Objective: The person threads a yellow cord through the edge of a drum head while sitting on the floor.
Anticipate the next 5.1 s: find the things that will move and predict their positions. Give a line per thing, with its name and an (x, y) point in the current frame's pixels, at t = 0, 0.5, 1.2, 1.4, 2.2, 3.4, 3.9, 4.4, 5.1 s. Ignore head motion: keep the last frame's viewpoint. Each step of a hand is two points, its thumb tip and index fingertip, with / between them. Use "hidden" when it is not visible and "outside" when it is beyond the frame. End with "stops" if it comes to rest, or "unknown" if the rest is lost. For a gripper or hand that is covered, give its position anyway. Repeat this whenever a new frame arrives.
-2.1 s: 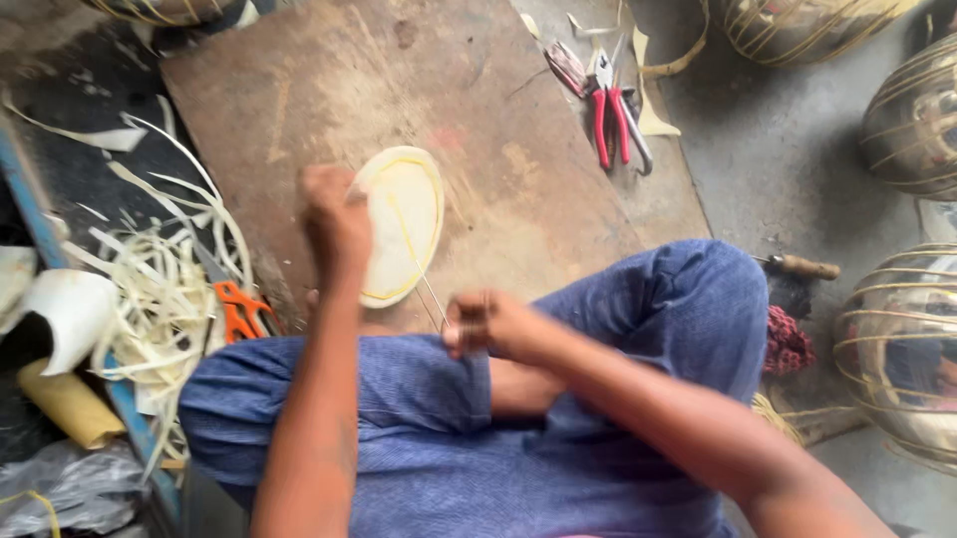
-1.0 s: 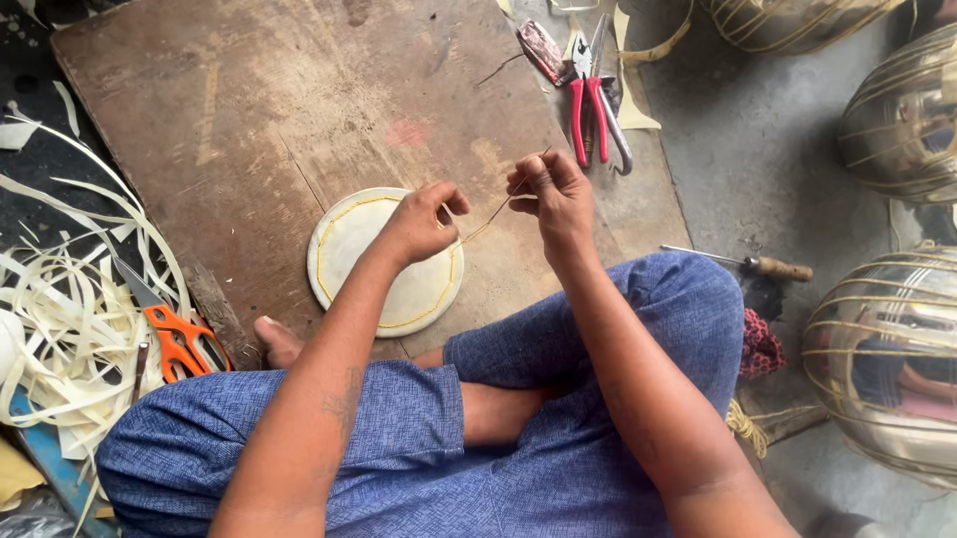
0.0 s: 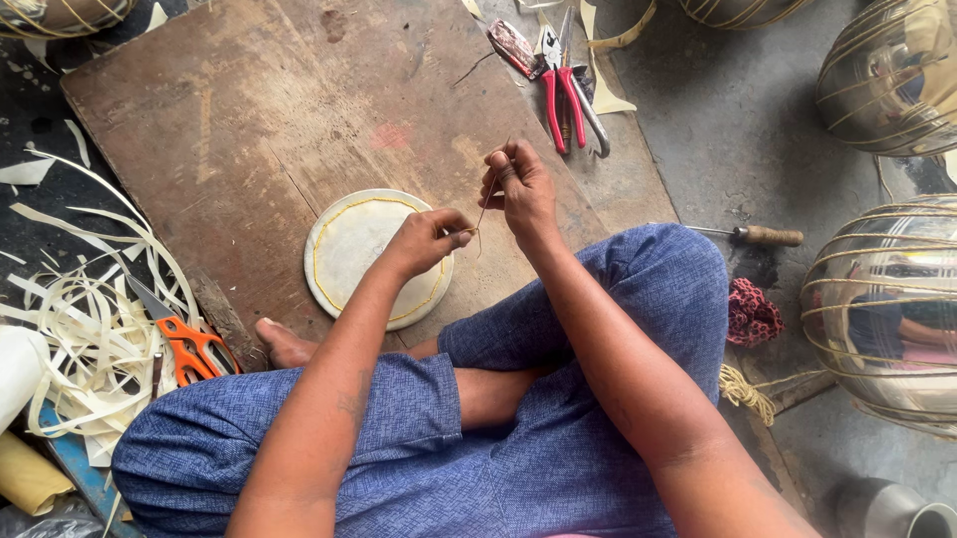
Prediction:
round white drum head: (377, 257) (377, 257) (377, 257) (377, 257) (367, 257) (347, 195) (353, 212) stops
long metal needle: (490, 191) (491, 185) (480, 173) (478, 174) (455, 230) (454, 216) (459, 212) (427, 242) (417, 228)
thin yellow cord: (477, 235) (484, 229) (475, 226) (473, 225) (471, 269) (422, 241) (419, 236) (421, 247) (429, 256)
left hand: (471, 239)/(467, 234) (478, 226)/(485, 226) (468, 224)/(474, 222) (465, 225)/(472, 223) (439, 281)/(420, 239) (408, 251)/(413, 207) (409, 240)/(405, 237) (411, 241)/(406, 239) (413, 251)/(410, 247)
right hand: (498, 154)/(490, 163) (484, 167)/(482, 170) (474, 185)/(472, 190) (475, 188)/(472, 194) (463, 240)/(464, 245) (429, 230)/(429, 238) (431, 227)/(442, 231) (437, 256)/(438, 250) (426, 221)/(435, 212)

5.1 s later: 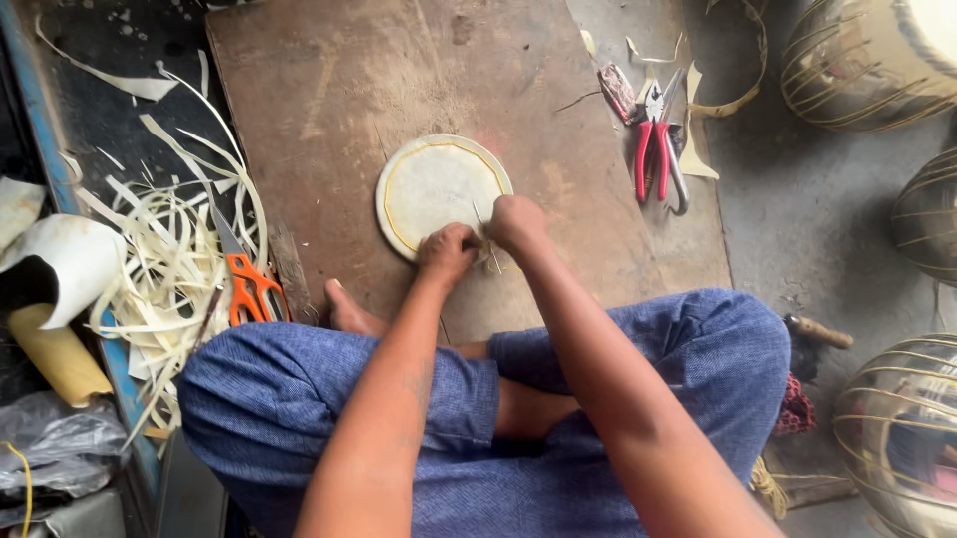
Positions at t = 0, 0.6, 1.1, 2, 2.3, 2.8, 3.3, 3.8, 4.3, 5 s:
long metal needle: (483, 229) hidden hidden (500, 253) (491, 239) (476, 219) (478, 221) (489, 254) (500, 239) (516, 216)
thin yellow cord: (487, 257) (478, 231) (490, 245) (489, 254) (484, 252) (487, 243) (488, 247) (493, 267) (488, 230) (496, 237)
right hand: (493, 224)/(503, 217) (480, 196)/(490, 192) (500, 241)/(506, 236) (501, 269)/(506, 267) (493, 266)/(500, 260) (496, 227)/(503, 223) (485, 217)/(499, 212) (480, 219)/(492, 212) (485, 186)/(479, 185) (503, 240)/(501, 245)

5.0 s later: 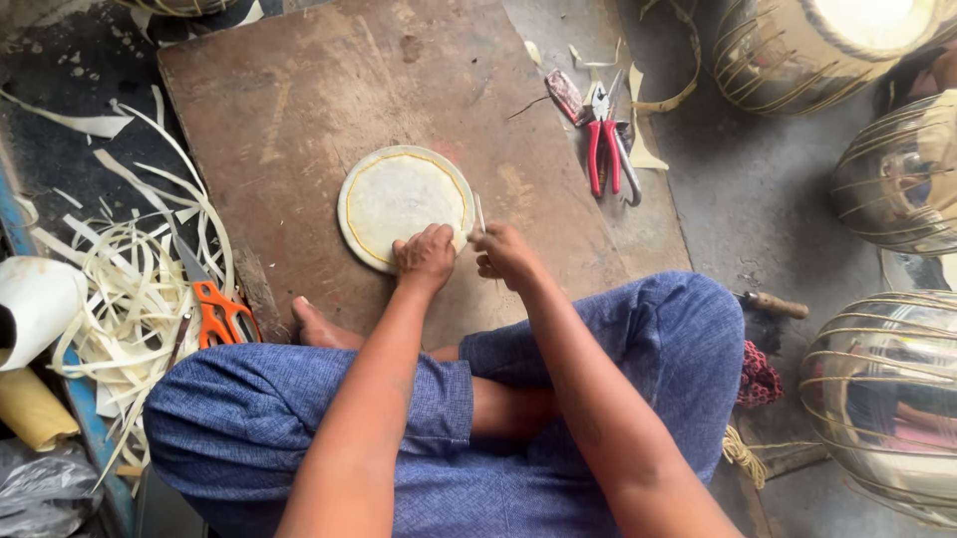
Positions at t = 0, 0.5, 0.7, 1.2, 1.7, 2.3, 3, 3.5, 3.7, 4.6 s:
long metal needle: (480, 217) (475, 261) (467, 249) (449, 221) hidden hidden hidden (449, 216) hidden hidden
thin yellow cord: (464, 239) (467, 266) (461, 268) (455, 248) (465, 242) (466, 254) (462, 271) (467, 272) (464, 254) (470, 245)
left hand: (448, 243)/(447, 241) (449, 244)/(449, 242) (450, 245)/(450, 242) (452, 247)/(451, 245) (452, 248)/(450, 245) (454, 248)/(455, 239) (456, 250)/(452, 247) (457, 250)/(454, 246) (455, 251)/(455, 245) (459, 263)/(456, 259)
right hand: (469, 240)/(469, 247) (480, 276)/(481, 276) (474, 269)/(477, 262) (464, 238)/(471, 234) (463, 184)/(469, 182) (465, 227)/(468, 233) (469, 265)/(474, 258) (466, 235)/(474, 232) (463, 220)/(475, 217) (471, 222)/(485, 218)

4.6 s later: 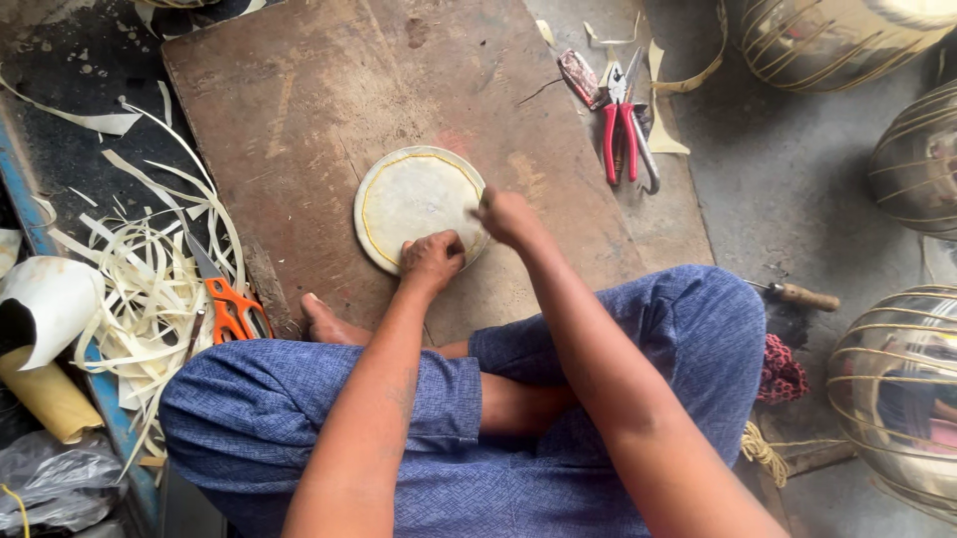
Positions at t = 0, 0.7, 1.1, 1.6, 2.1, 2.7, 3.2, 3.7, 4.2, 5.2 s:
long metal needle: hidden (471, 237) (478, 232) (480, 225) (487, 234) (497, 245) (497, 250) (494, 241) (494, 240) (466, 210)
thin yellow cord: (474, 236) (477, 251) (466, 241) (479, 240) (488, 241) (492, 253) (493, 255) (490, 243) (492, 248) (477, 235)
left hand: (463, 255)/(460, 251) (454, 289)/(455, 263) (441, 278)/(444, 254) (450, 287)/(453, 264) (480, 248)/(475, 242) (476, 245)/(473, 236) stops
right hand: (475, 213)/(489, 207) (489, 256)/(495, 261) (493, 234)/(498, 228) (498, 230)/(503, 227) (499, 231)/(496, 231) (506, 265)/(505, 261) (510, 265)/(507, 260) (507, 257)/(504, 258) (509, 251)/(505, 252) (482, 218)/(488, 212)

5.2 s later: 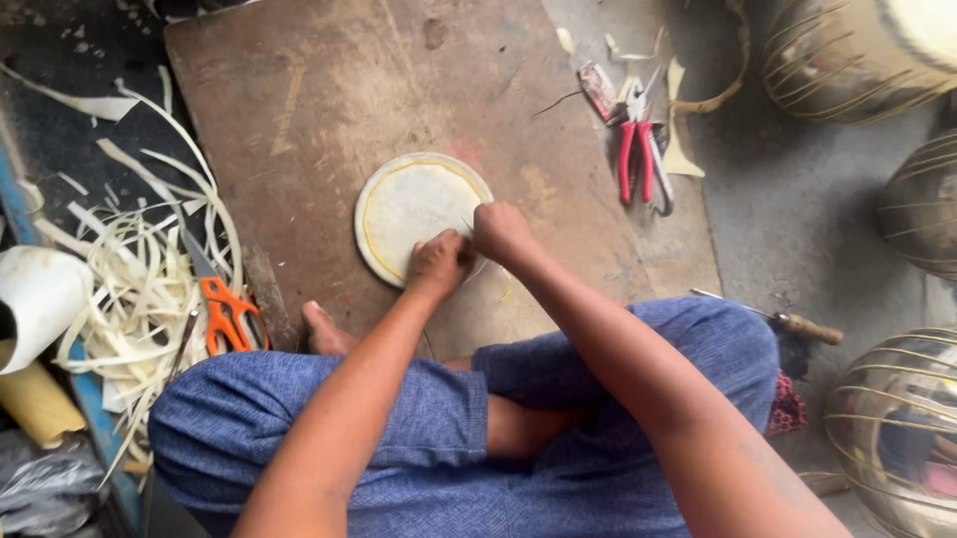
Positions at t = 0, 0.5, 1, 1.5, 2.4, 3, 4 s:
long metal needle: (464, 221) hidden hidden hidden hidden hidden (508, 154)
thin yellow cord: (474, 248) (484, 247) (483, 239) (482, 229) (482, 221) (487, 220) (508, 218)
left hand: (470, 253)/(467, 250) (470, 253)/(467, 251) (470, 252)/(471, 253) (466, 248)/(465, 248) (471, 248)/(469, 245) (469, 247)/(467, 248) (499, 226)/(503, 232)
right hand: (480, 231)/(486, 225) (463, 201)/(467, 195) (481, 204)/(473, 200) (487, 210)/(480, 206) (501, 214)/(488, 204) (510, 182)/(507, 177) (524, 199)/(512, 190)

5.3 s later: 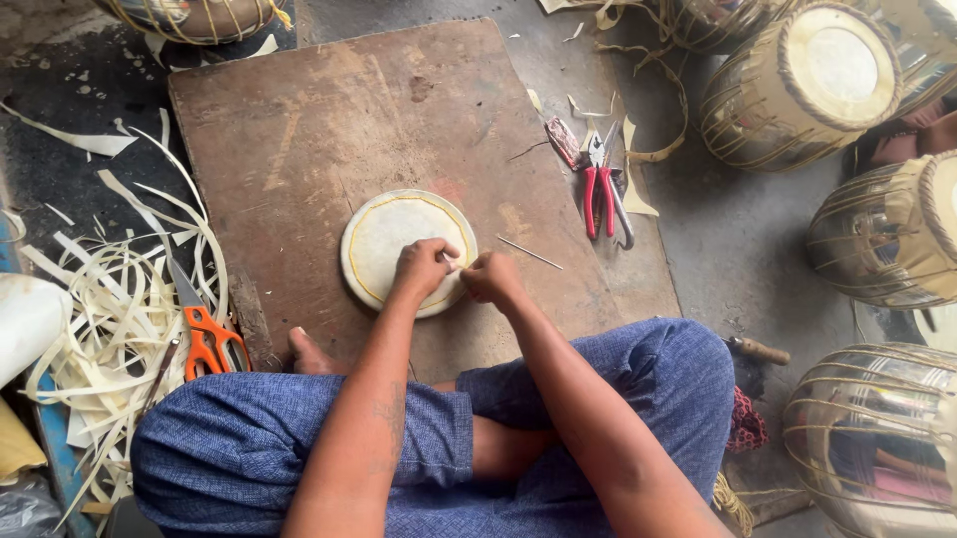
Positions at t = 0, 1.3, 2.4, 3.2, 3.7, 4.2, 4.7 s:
thin yellow cord: (456, 267) (463, 261) (469, 296) (469, 277) (472, 257) (467, 248) (474, 260)
left hand: (455, 266)/(452, 257) (457, 265)/(452, 267) (460, 305)/(464, 244) (479, 274)/(462, 230) (466, 277)/(463, 249) (464, 260)/(456, 257) (472, 260)/(459, 257)
right hand: (463, 273)/(468, 281) (473, 272)/(465, 265) (485, 296)/(478, 297) (487, 254)/(483, 261) (479, 253)/(473, 257) (476, 244)/(478, 239) (476, 256)/(484, 251)

